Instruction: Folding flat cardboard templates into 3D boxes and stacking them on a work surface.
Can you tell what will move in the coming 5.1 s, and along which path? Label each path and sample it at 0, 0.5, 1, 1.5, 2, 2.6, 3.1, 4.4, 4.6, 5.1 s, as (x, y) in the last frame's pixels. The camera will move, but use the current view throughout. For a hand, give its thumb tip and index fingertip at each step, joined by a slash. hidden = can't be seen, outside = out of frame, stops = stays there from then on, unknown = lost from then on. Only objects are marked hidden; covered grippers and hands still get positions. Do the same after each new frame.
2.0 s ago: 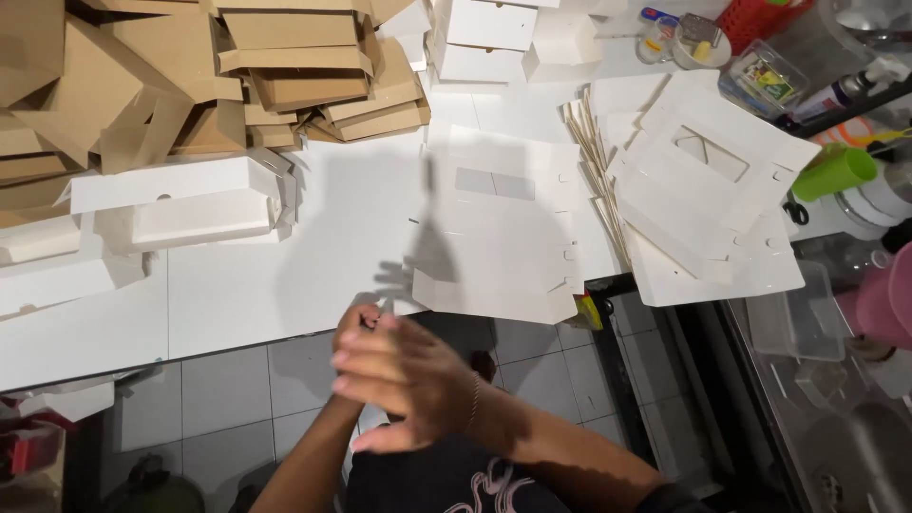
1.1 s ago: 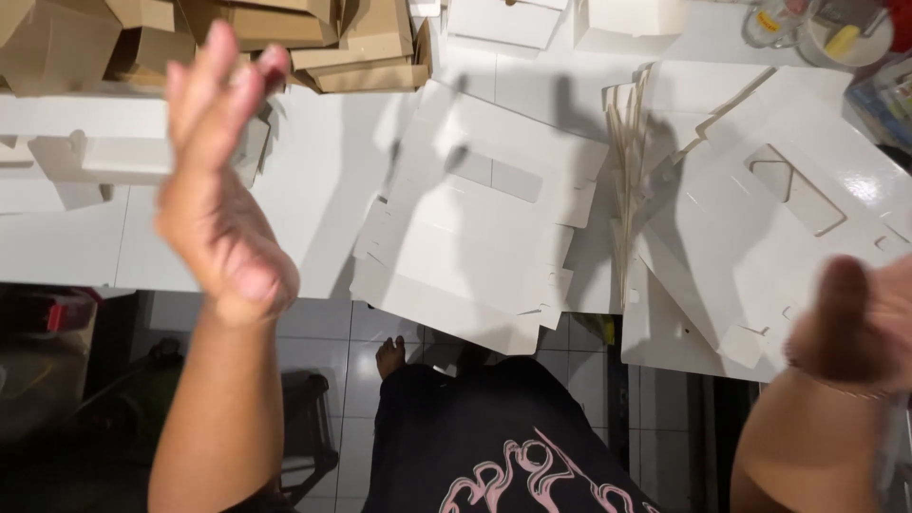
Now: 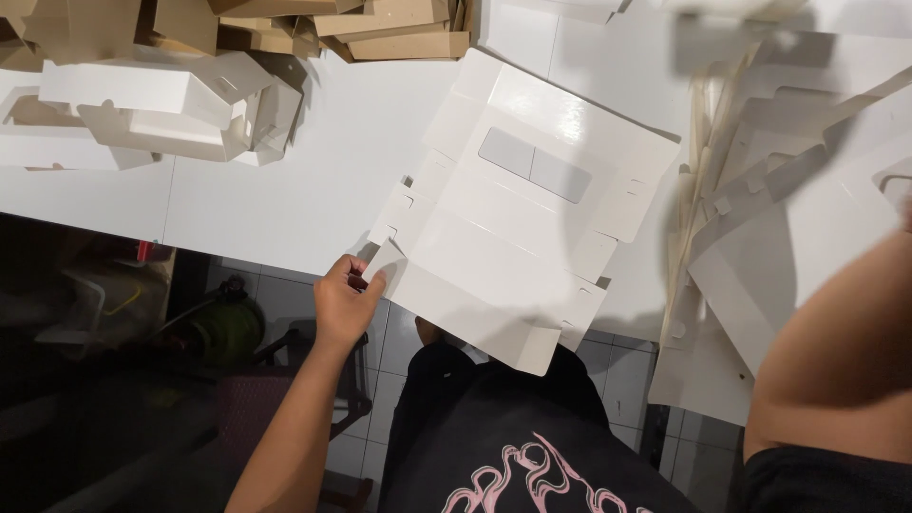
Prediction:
white window box folded from a flat template: (516, 211) (507, 217) (476, 234) (472, 224) (485, 217) (493, 223) (494, 224) (495, 228) (491, 224) (478, 227)
left hand: (379, 272)/(368, 279) (363, 283)/(356, 289) (356, 290)/(350, 302) (365, 272)/(355, 289) (372, 267)/(370, 263) (395, 278)/(396, 266) (403, 283)/(401, 294) (401, 278)/(402, 286) (404, 278)/(401, 282) (392, 266)/(401, 245)

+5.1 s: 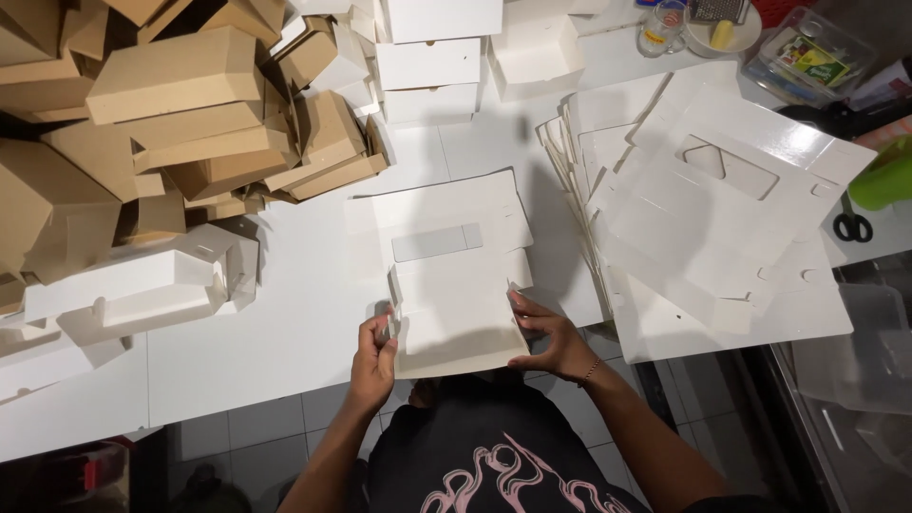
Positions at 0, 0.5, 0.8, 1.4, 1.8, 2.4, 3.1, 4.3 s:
left hand: (392, 336)/(391, 318) (387, 330)/(390, 306) (383, 331)/(389, 308) (387, 315)/(393, 316) (394, 315)/(410, 324) (390, 312)/(391, 310) (394, 302)/(405, 299) (367, 278)/(354, 264)
right hand: (505, 371)/(507, 323) (478, 365)/(509, 322) (473, 369)/(505, 322) (482, 324)/(491, 295) (489, 291)/(505, 291) (528, 287)/(550, 285) (530, 260)/(559, 261) (500, 286)/(543, 228)

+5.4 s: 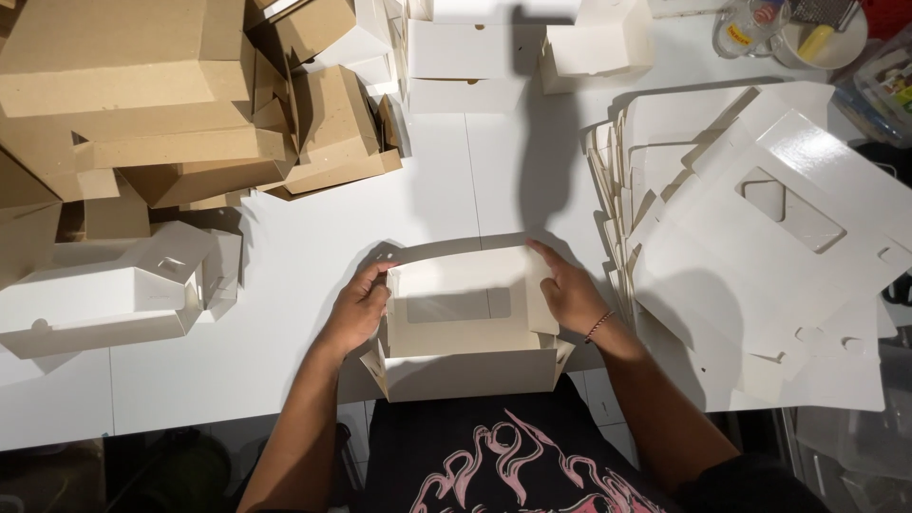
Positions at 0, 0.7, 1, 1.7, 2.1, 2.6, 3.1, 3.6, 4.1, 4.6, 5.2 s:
white window box folded from a flat template: (465, 322) (463, 331) (466, 314) (477, 271) (464, 260) (449, 282) (449, 274) (451, 273) (458, 309) (458, 304) (445, 320)
left hand: (381, 288)/(395, 270) (380, 290)/(396, 279) (416, 250)/(410, 244) (507, 356)/(497, 342) (506, 332)/(506, 308) (494, 359)/(494, 343) (390, 253)/(347, 213) (421, 262)/(391, 244) (407, 284)/(394, 280) (393, 273)/(384, 281) (399, 313)/(377, 264)
right hand: (548, 276)/(531, 239) (543, 294)/(515, 267) (549, 299)/(519, 260) (559, 295)/(545, 250) (534, 323)/(522, 268) (507, 345)/(499, 290) (506, 329)/(504, 287) (528, 304)/(527, 271) (544, 318)/(529, 285) (539, 322)/(524, 277) (487, 387)/(481, 323)

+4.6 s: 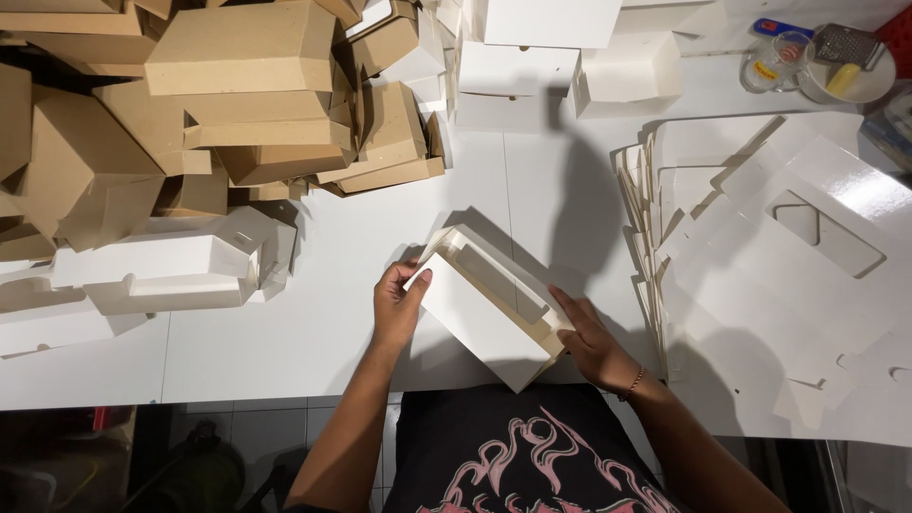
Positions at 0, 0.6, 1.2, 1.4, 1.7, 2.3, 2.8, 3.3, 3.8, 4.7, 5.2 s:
white window box folded from a flat template: (487, 306) (474, 315) (486, 319) (499, 341) (503, 345) (404, 285) (374, 221) (371, 222) (362, 237) stops
left hand: (428, 273)/(419, 281) (432, 304)/(414, 262) (421, 282)/(421, 293) (414, 289)/(404, 319) (405, 341)/(417, 345) (333, 322)/(344, 305) (330, 249)/(310, 244) (323, 251)/(321, 267) (287, 316)/(292, 310) (428, 313)/(432, 315) (370, 306)/(364, 320)
right hand: (565, 331)/(552, 287) (512, 387)/(508, 324) (516, 382)/(509, 339) (524, 415)/(528, 378) (549, 410)/(540, 403) (474, 293)/(482, 255) (445, 232)/(449, 217) (436, 227)/(450, 225) (807, 312)/(847, 245) outside outside

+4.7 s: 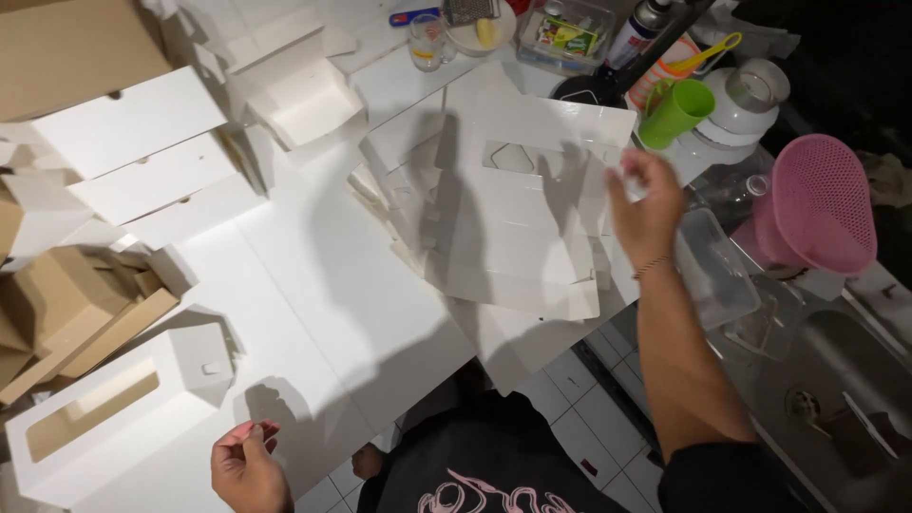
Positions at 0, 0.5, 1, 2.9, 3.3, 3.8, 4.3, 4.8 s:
white window box folded from a flat template: (114, 413) (114, 413) (114, 413) outside outside outside stops
left hand: (249, 432)/(253, 432) (173, 472)/(177, 489) outside outside outside outside outside outside
right hand: (617, 178)/(629, 160) (631, 188)/(648, 186) (411, 279)/(413, 274) (258, 389)/(261, 352) (255, 432)/(224, 423) outside/(98, 445) outside outside/(126, 459)

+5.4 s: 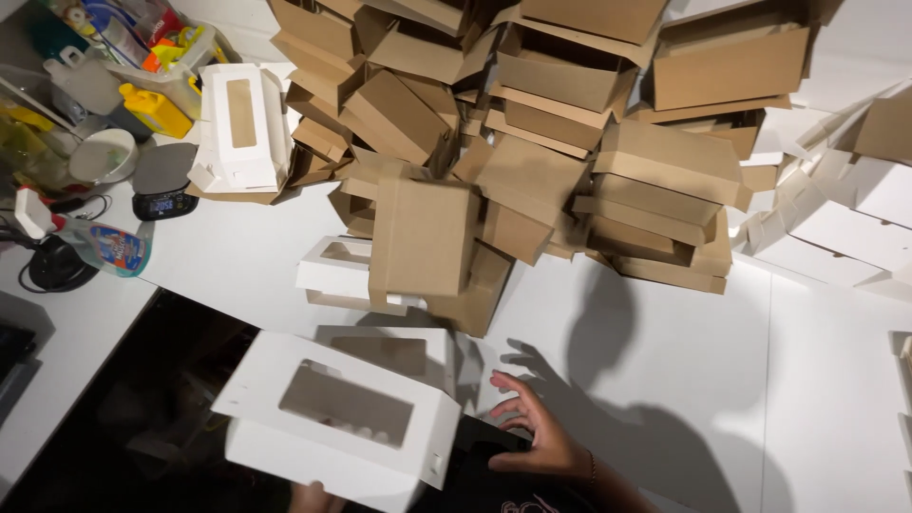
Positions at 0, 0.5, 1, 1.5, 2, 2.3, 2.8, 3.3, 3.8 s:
half-open white window box: (342, 413) (122, 242) (185, 25) (172, 34) stops
closed white window box: (335, 271) (335, 271) (335, 271) (335, 271) (302, 262) (261, 263) (239, 233) stops
large brown cardboard box: (422, 239) (422, 239) (422, 239) (422, 239) (338, 263) (286, 257) (176, 162) stops
small brown cardboard box: (477, 289) (477, 289) (477, 289) (452, 320) (430, 325) (369, 311) (269, 247) (292, 264) (299, 257)
left hand: (343, 441)/(336, 429) (146, 264)/(154, 265) (181, 66)/(208, 90) (209, 127)/(225, 133) (305, 286)/(310, 263) (278, 299)/(276, 285) (201, 246)/(226, 246) (212, 284)/(243, 275) (264, 251)/(245, 279)
right hand: (493, 462)/(499, 376) (499, 385)/(517, 352) (528, 386)/(538, 368) (495, 379)/(532, 341) (443, 341)/(472, 299) (378, 323)/(423, 299) (307, 269)/(338, 252) (324, 295)/(357, 270) (333, 301)/(363, 269)

